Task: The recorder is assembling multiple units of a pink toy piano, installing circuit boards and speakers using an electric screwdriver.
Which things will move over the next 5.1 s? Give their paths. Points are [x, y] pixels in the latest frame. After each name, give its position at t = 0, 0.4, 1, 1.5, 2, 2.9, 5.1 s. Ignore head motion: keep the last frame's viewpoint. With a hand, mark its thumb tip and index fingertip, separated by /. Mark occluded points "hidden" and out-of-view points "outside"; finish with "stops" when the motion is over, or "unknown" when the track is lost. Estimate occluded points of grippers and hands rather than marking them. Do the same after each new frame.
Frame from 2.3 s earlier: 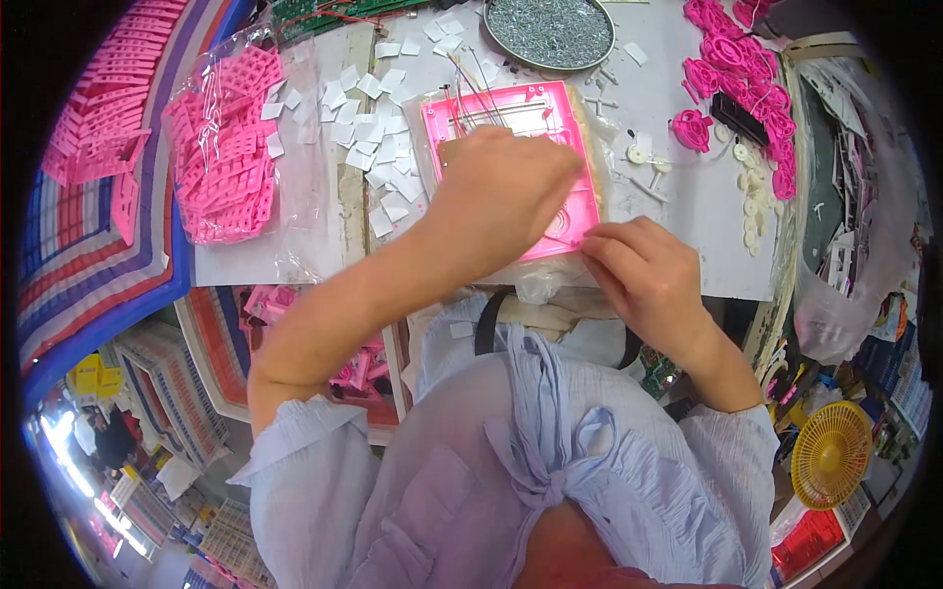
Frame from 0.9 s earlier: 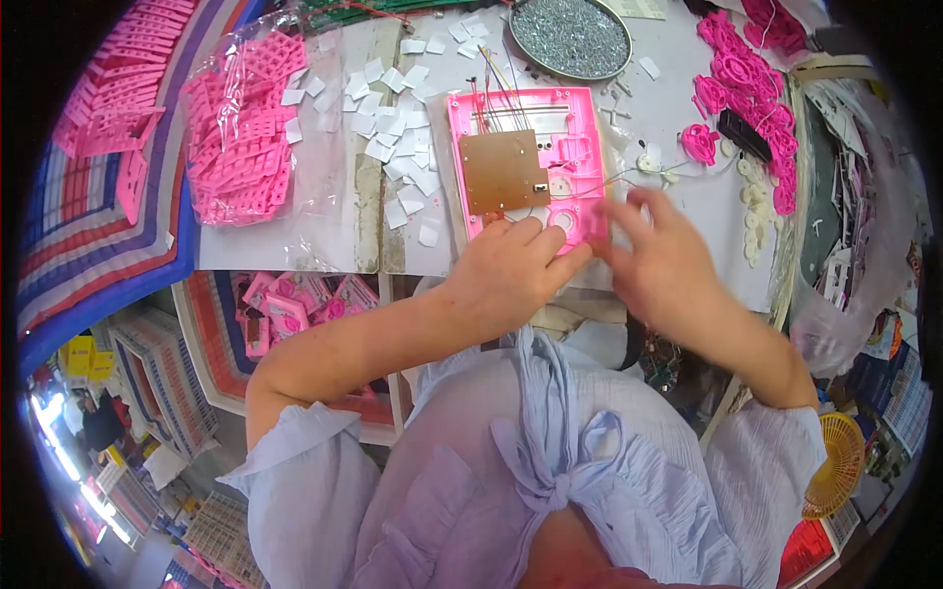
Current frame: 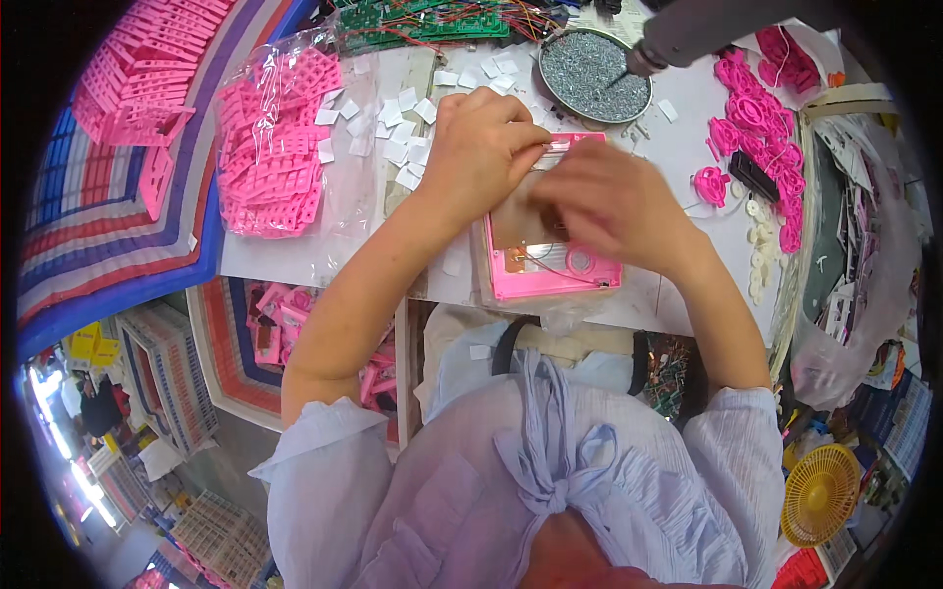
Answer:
left hand: [537, 150]/[542, 141] [532, 156]/[538, 138] [551, 172]/[550, 168] [555, 187]/[555, 177] [547, 161]/[538, 153] [552, 157]/[545, 151] [539, 146]/[535, 132]
right hand: [558, 206]/[546, 185] [569, 175]/[569, 158] [574, 220]/[585, 218] [577, 215]/[586, 206] [596, 199]/[588, 183] [577, 183]/[585, 174] [571, 149]/[562, 140]

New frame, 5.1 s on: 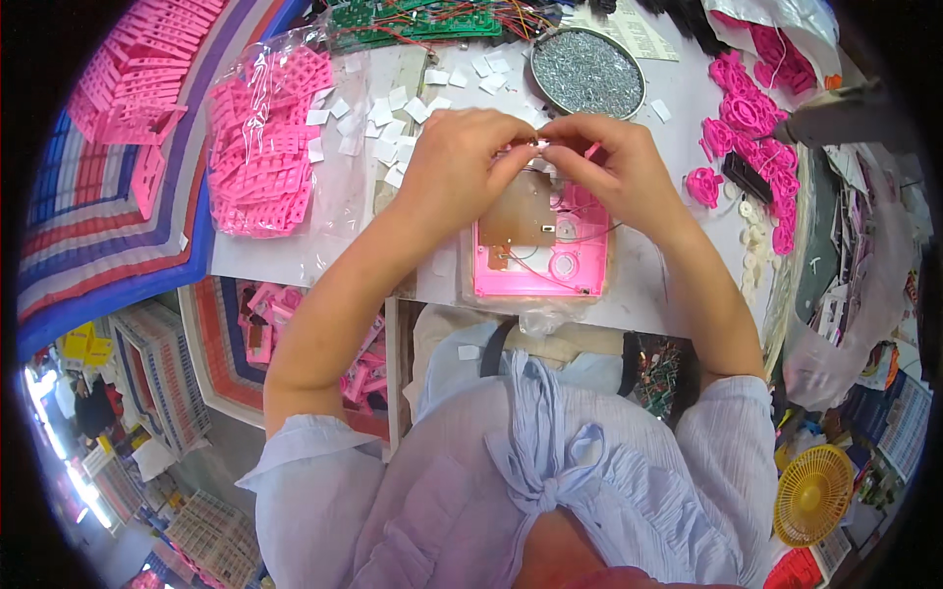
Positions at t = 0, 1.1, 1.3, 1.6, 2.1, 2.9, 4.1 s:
brown circuit board with wires: [517, 212] [519, 212] [522, 213] [518, 210] [512, 224] [510, 235] [510, 235]
black plastic roller module: hidden outside [638, 5] [600, 200] [532, 192] [532, 206] [517, 217]
left hand: [528, 146]/[523, 132] [517, 183]/[518, 169] [505, 190]/[504, 176] [497, 185]/[493, 173] [507, 180]/[504, 170] [508, 192]/[501, 182] [516, 194]/[508, 198]
right hand: [560, 150]/[551, 140] outside [649, 5]/outside [604, 206]/[578, 157] [552, 222]/[538, 161] [554, 233]/[545, 187] [552, 229]/[539, 203]

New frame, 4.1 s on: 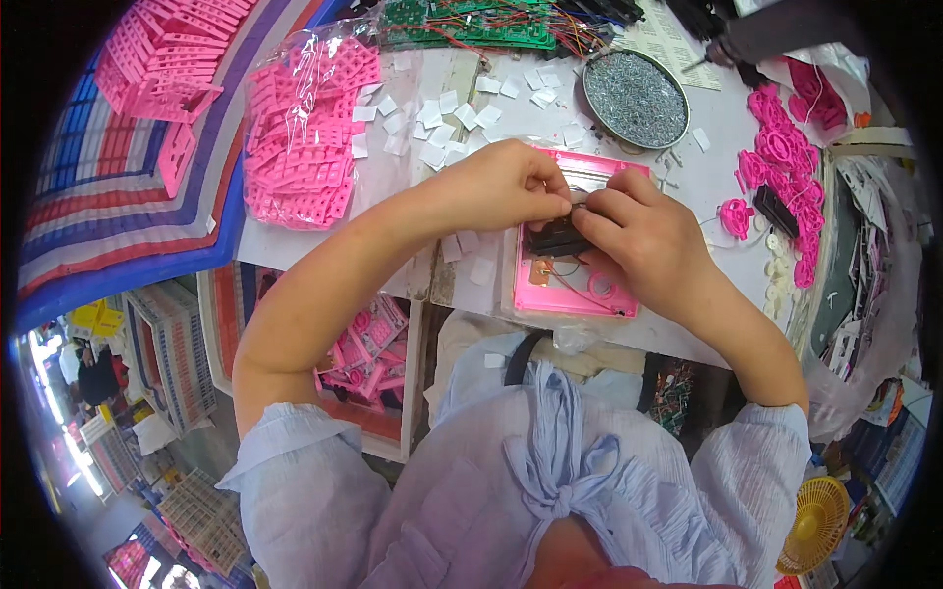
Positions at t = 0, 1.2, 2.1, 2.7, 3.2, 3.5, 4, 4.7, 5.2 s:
black plastic roller module: [566, 236] [567, 236] [566, 234] [592, 223] [592, 223] [592, 223] [592, 223] [581, 228] [572, 232]
dark gray electric screwdriver: [788, 29] [788, 29] [824, 82] [839, 112] [814, 97] [840, 186] [826, 313] [779, 250] [758, 280]
left hand: [562, 211]/[553, 214] [575, 213]/[560, 217] [575, 212]/[558, 211] [615, 103]/[620, 100] [634, 106]/[620, 99] [627, 157]/[632, 150] [585, 265]/[591, 252] [563, 257]/[572, 206] [565, 256]/[570, 209]
right hand: [594, 249]/[585, 223] [605, 253]/[595, 218] [609, 256]/[595, 219] [831, 101]/[817, 70] [758, 87]/[739, 47] [794, 168]/[780, 96] [751, 337]/[755, 239] [649, 227]/[657, 165] [587, 236]/[614, 205]

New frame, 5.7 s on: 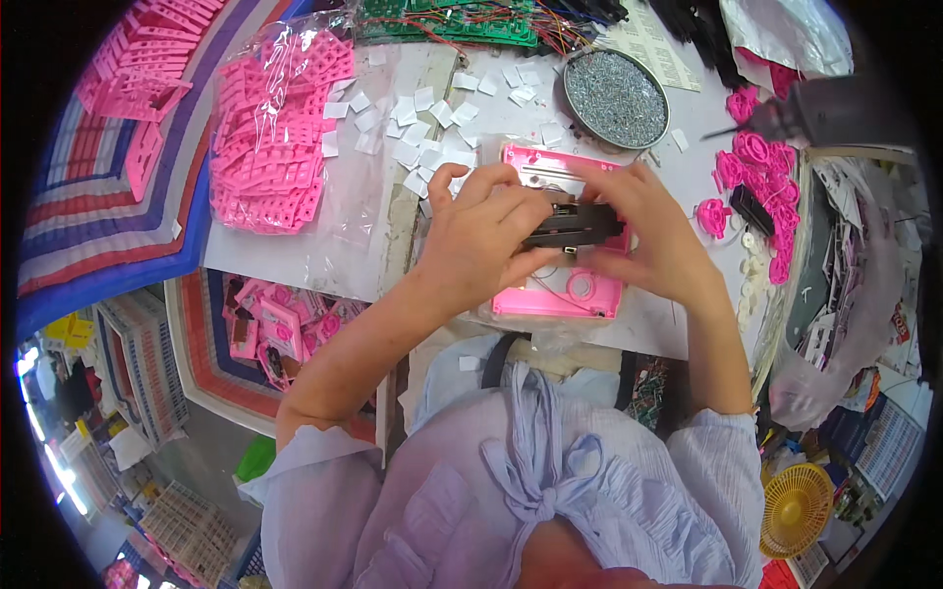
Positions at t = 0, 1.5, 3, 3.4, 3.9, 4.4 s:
pink plastic toy panel: [563, 236] [563, 236] [563, 236] [563, 236] [382, 296] hidden
brown circuit board with wires: [561, 248] [561, 248] [561, 248] [561, 248] [375, 316] hidden
black plastic roller module: [567, 225] [564, 170] [581, 174] [586, 178] [341, 236] hidden
dark gray electric screwdriver: [832, 112] [832, 112] [803, 175] [719, 132] [808, 93] [808, 93]
round pink plastic knob: [713, 218] [713, 218] [713, 218] [713, 218] [713, 218] [581, 246]
left hand: [547, 259]/[546, 207] [583, 112]/[578, 100] [582, 194]/[587, 174] [578, 194]/[584, 171] [333, 263]/[330, 230] [544, 329]/[563, 282]
right hand: [591, 252]/[574, 162] [729, 336]/[812, 289] [702, 136]/[712, 100] [621, 121]/[643, 121] [734, 205]/[741, 197] [590, 233]/[602, 226]

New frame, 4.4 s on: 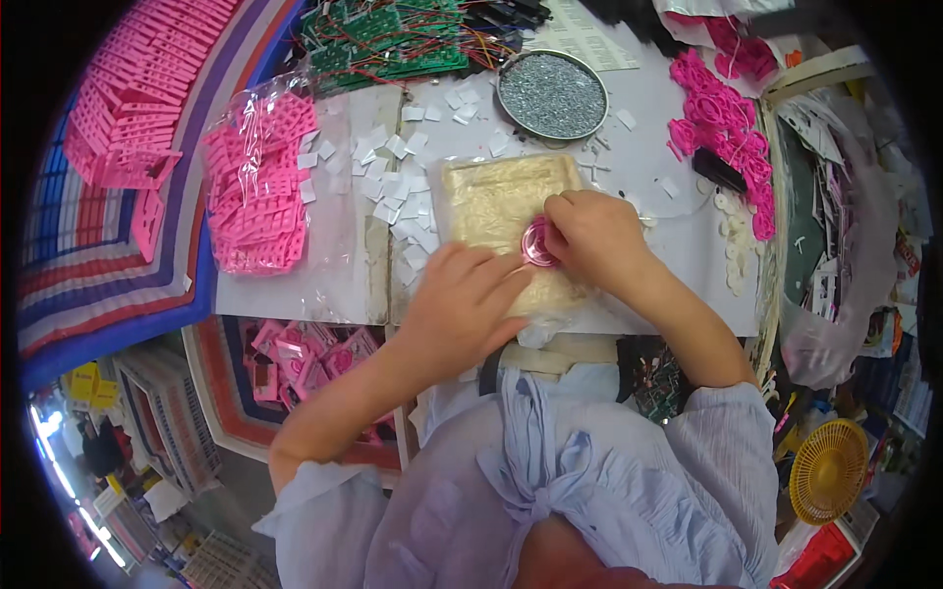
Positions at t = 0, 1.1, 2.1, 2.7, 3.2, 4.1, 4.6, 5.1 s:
pink plastic toy panel: hidden [129, 219] [419, 201] [454, 125] [469, 175] [469, 202] [464, 216] [457, 215]
Hello Kitty printed faceplate card: hidden hidden [830, 225] [484, 206] [455, 240] [452, 231] [449, 245] [455, 238]
left hand: [517, 325]/[523, 278] [119, 204]/[104, 217] [360, 218]/[360, 177] [301, 260]/[396, 187] [354, 213]/[383, 180] [439, 224]/[351, 156] [447, 231]/[359, 176] [338, 180]/[379, 181]
right hand: [550, 229]/[559, 220] [641, 242]/[637, 222] [862, 239]/[866, 231] [577, 197]/[610, 136] [559, 217]/[555, 150] [517, 260]/[492, 178] [505, 309]/[482, 194] [532, 305]/[505, 220]

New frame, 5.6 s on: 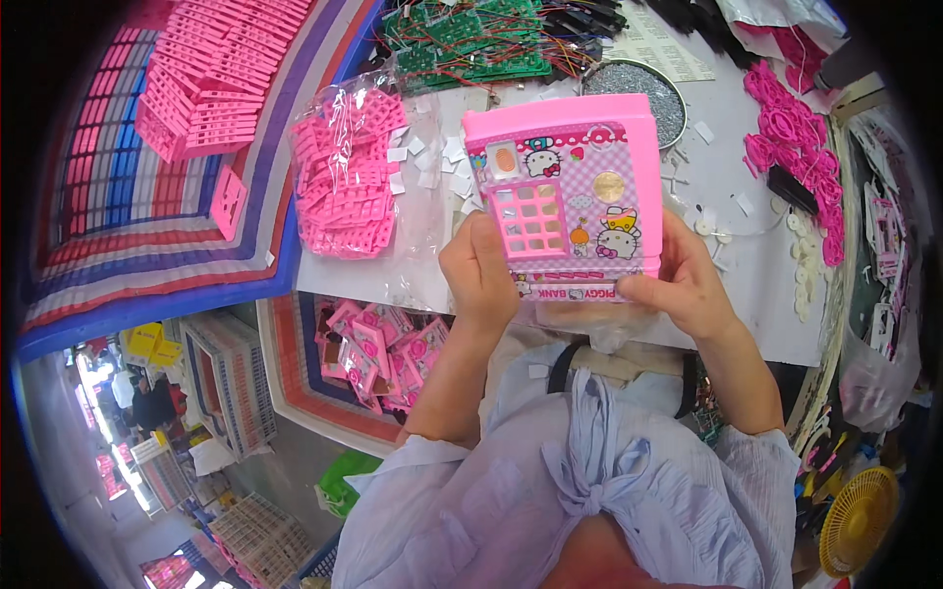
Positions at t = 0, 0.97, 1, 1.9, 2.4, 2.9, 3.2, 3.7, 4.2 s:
pink plastic toy panel: [564, 196] [606, 244] [606, 242] [598, 237] stops
small white plastic disc: hidden hidden hidden [798, 220] [653, 309] [612, 271] [618, 249] hidden hidden
left hand: [485, 220]/[511, 229] [523, 282]/[548, 267] [528, 280]/[551, 266] [588, 299]/[610, 264] [628, 314]/[636, 316] [612, 294]/[619, 279] [594, 288]/[608, 255] stops
right hand: [622, 286]/[614, 201] [653, 248]/[634, 200] [655, 246]/[639, 197] [792, 227]/[793, 213] [664, 329]/[651, 295] [630, 281]/[627, 263] [638, 249]/[641, 237] [633, 247]/[636, 228] [630, 245]/[635, 219]

